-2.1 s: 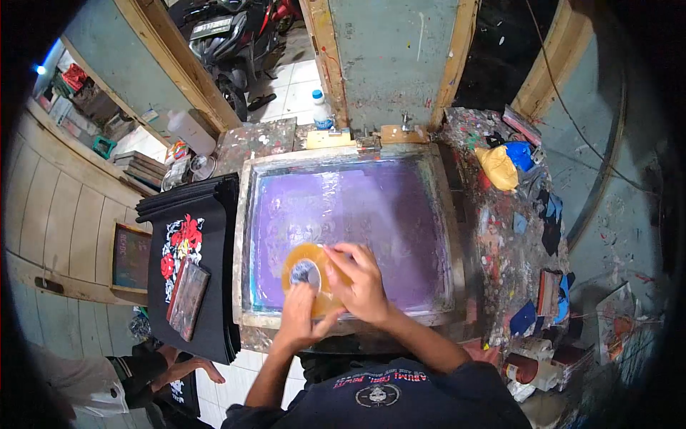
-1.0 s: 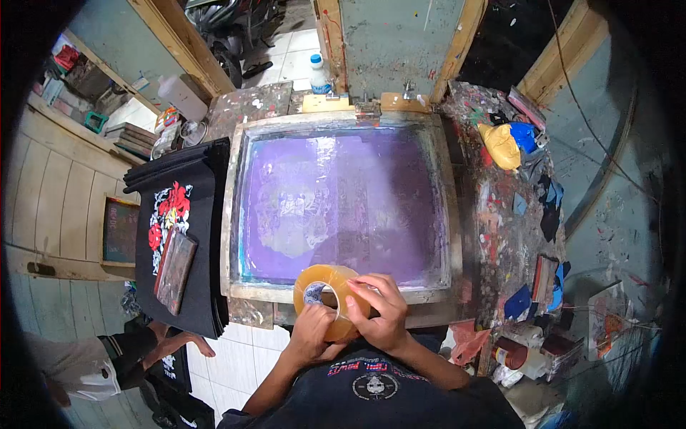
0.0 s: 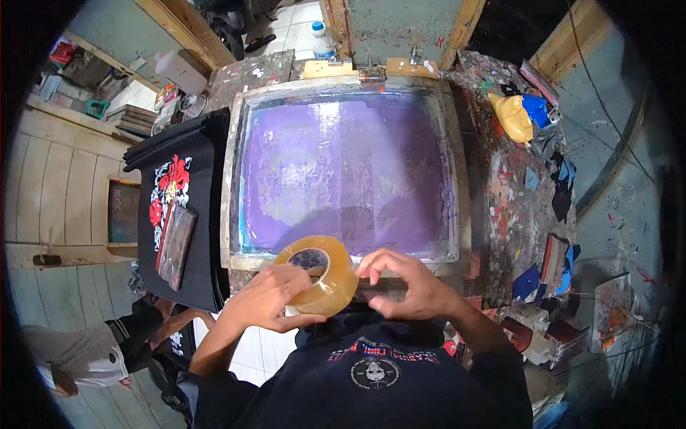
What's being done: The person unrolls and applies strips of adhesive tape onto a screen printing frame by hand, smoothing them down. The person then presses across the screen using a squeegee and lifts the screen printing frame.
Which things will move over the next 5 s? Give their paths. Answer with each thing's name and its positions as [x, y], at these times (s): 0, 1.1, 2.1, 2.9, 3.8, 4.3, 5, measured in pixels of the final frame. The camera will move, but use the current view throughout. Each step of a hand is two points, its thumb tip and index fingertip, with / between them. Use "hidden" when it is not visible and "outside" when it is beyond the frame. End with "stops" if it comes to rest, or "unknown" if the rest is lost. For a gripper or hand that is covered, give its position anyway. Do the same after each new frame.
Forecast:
roll of clear yellowish tape: [315, 273] [196, 322] [277, 124] [285, 133] stops
strip of clear tape: [356, 275] [467, 391] [494, 264] [445, 242] [374, 254] stops
left hand: [319, 322]/[302, 293] [255, 422]/outside [306, 139]/[310, 125] [357, 271]/[384, 258] [299, 248]/[293, 256] [308, 246]/[300, 255] [308, 245]/[299, 254]
right hand: [369, 293]/[374, 279] [599, 317]/[602, 312] [561, 308]/[567, 277] [504, 257]/[513, 229] [453, 251]/[454, 249] [450, 247]/[454, 245] [449, 246]/[452, 245]

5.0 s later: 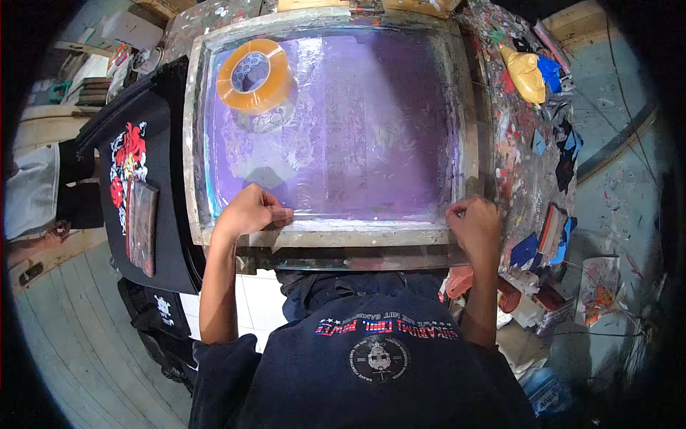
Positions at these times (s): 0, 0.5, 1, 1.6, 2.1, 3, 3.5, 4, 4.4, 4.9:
roll of clear yellowish tape: [254, 76] [254, 76] [254, 76] [254, 76] [254, 76] [249, 92] [214, 240] [174, 358] [172, 347] [236, 166]
strip of clear tape: hidden hidden hidden hidden hidden [298, 70] [398, 237] [502, 358] [481, 312] [587, 249]
left hand: [290, 211]/[280, 222] [289, 216]/[266, 214] [335, 236]/[320, 213] [358, 248]/[349, 221] [338, 250]/[322, 227] [269, 127]/[243, 105] [252, 271]/[219, 222] outside outside [267, 196]/[271, 180]
right hand: [453, 211]/[456, 210] [450, 216]/[457, 211] [426, 214]/[427, 208] [414, 252]/[424, 224] [382, 176]/[389, 138] [313, 74]/[311, 72] [518, 211]/[520, 208] [586, 274]/[587, 274] [541, 228]/[544, 228] [647, 252]/[658, 235]

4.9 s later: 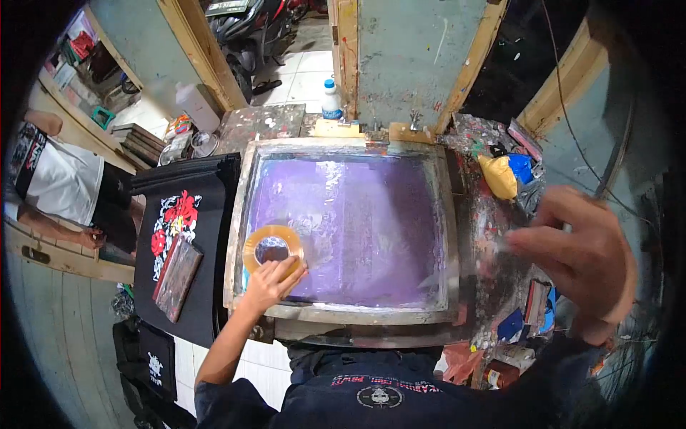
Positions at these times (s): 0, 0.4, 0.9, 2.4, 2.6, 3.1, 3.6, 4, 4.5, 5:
strip of clear tape: [480, 263] [364, 248] [387, 158] [375, 170] [370, 173] [365, 170] stops
left hand: [297, 277]/[303, 265] [328, 271]/[330, 222] [355, 216]/[368, 194] [315, 168]/[313, 171] [315, 170]/[312, 172] [312, 168]/[309, 169] stops
right hand: [537, 252]/[531, 236] [427, 187]/[422, 180] [421, 152]/[412, 138] [451, 175]/[451, 173] [449, 175]/[450, 173] [447, 170]/[447, 164] [437, 172]/[436, 164] [433, 172]/[434, 163] [432, 173]/[434, 164] [437, 175]/[439, 166]

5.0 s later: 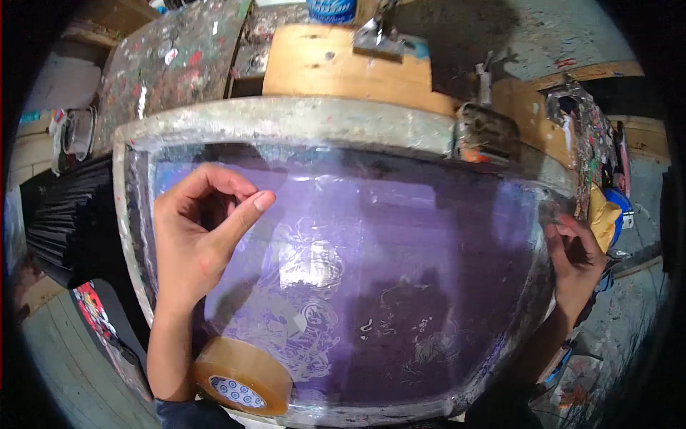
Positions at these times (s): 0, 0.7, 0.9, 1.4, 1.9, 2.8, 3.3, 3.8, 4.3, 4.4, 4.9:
strip of clear tape: [413, 198] [396, 206] [399, 213] [414, 230] [443, 245] [457, 241] [459, 237] [459, 239] [467, 258] [467, 260] [471, 281]
left hand: [266, 198]/[251, 198] [264, 202]/[248, 198] [259, 212]/[244, 208] [264, 220]/[248, 218] [264, 222]/[251, 220] [272, 222]/[253, 224] [272, 222]/[256, 223] [275, 225]/[259, 223] [279, 227]/[244, 223] [273, 223]/[238, 216] [395, 288]/[368, 222]
right hand: [551, 234]/[561, 217] [554, 233]/[565, 213] [552, 240]/[564, 220] [544, 253]/[566, 226] [542, 257]/[570, 227] [542, 258]/[571, 227] [543, 261]/[570, 230] [542, 259]/[569, 232] [548, 259]/[574, 228] [548, 257]/[570, 226] [487, 296]/[521, 252]

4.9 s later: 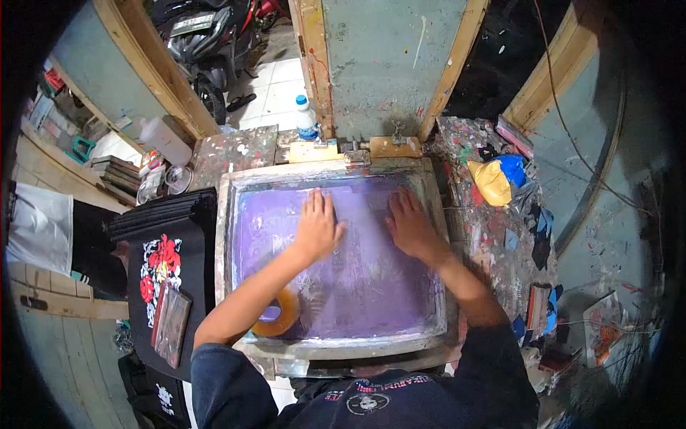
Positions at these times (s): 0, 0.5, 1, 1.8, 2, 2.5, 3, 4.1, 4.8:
roll of clear yellowish tape: [272, 311] [272, 311] [265, 302] [287, 349] [292, 352] [297, 356] [303, 359] [313, 359] [240, 393]
strip of clear tape: [362, 201] [347, 206] [334, 217] hidden hidden hidden hidden hidden hidden
strip of clear tape: hidden hidden hidden hidden hidden hidden hidden [345, 344] [445, 398]
left hand: [342, 223]/[324, 195] [312, 202]/[278, 193] [290, 336]/[275, 315] [323, 371]/[298, 363] [327, 376]/[303, 368] [330, 377]/[311, 370] [338, 382]/[315, 372] [326, 383]/[302, 368] outside
right hand: [388, 219]/[396, 196] [386, 214]/[400, 197] [301, 323]/[288, 281] [301, 347]/[298, 332] [306, 356]/[308, 347] [311, 358]/[317, 350] [332, 362]/[324, 352] [357, 354]/[358, 340] [578, 345]/[580, 346]

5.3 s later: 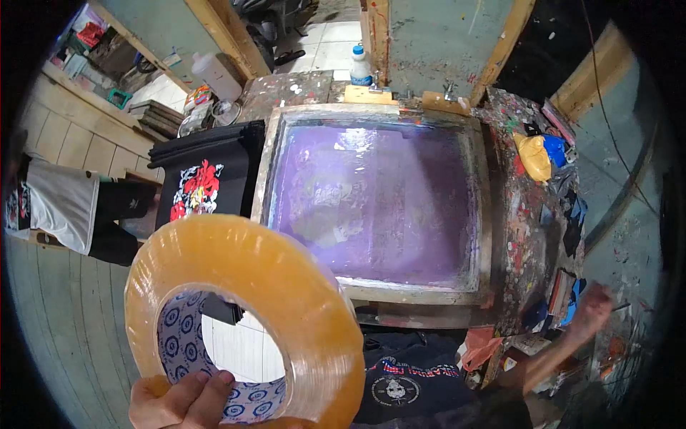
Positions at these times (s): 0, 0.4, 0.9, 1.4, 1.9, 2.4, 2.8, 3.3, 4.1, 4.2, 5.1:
roll of clear yellowish tape: [242, 332] [248, 271] [300, 215] [304, 221] stops
strip of clear tape: [477, 375] [492, 321] [494, 226] [413, 137] [431, 118] [409, 122] [406, 123] [406, 126] [405, 126] [403, 125] [381, 131]
left hand: [264, 424]/[253, 399] [282, 356]/[279, 341] [324, 240]/[325, 220] [435, 212]/[429, 152] [355, 156]/[364, 150] [341, 130]/[337, 130] [340, 131]/[336, 130] [342, 132]/[336, 132] [343, 134]/[332, 128] [342, 131]/[325, 127] [316, 156]/[310, 140]
right hand: [589, 305]/[593, 308] [569, 261]/[572, 258] [534, 205]/[518, 194] [417, 128]/[407, 127] [503, 100]/[500, 94] [473, 137]/[473, 135] [470, 142]/[472, 134] [471, 141]/[471, 135] [466, 141]/[469, 140] [467, 135]/[468, 134] [386, 183]/[389, 155]

